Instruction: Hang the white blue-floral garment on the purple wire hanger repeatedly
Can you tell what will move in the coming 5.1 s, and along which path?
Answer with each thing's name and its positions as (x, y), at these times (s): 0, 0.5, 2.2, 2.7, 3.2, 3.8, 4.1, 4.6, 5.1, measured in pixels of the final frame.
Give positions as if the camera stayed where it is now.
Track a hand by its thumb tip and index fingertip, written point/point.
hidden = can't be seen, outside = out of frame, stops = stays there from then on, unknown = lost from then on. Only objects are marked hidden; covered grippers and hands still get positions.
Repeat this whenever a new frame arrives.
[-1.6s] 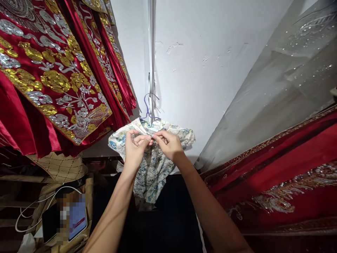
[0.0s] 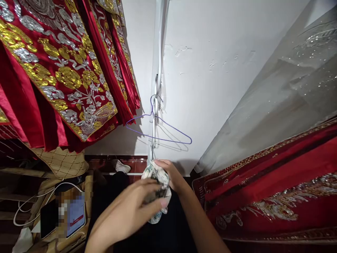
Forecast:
white blue-floral garment: (156, 186) (151, 170) (158, 158) (151, 189) (145, 162) (144, 159) (141, 160) (143, 158) (147, 155)
purple wire hanger: (156, 126) (156, 126) (153, 119) (124, 143) (160, 126) (154, 121) stops
left hand: (161, 195)/(165, 182) (142, 164)/(134, 173) (130, 128)/(130, 130) (131, 121)/(132, 134) unknown
right hand: (155, 160)/(152, 169) (165, 134)/(162, 129) unknown

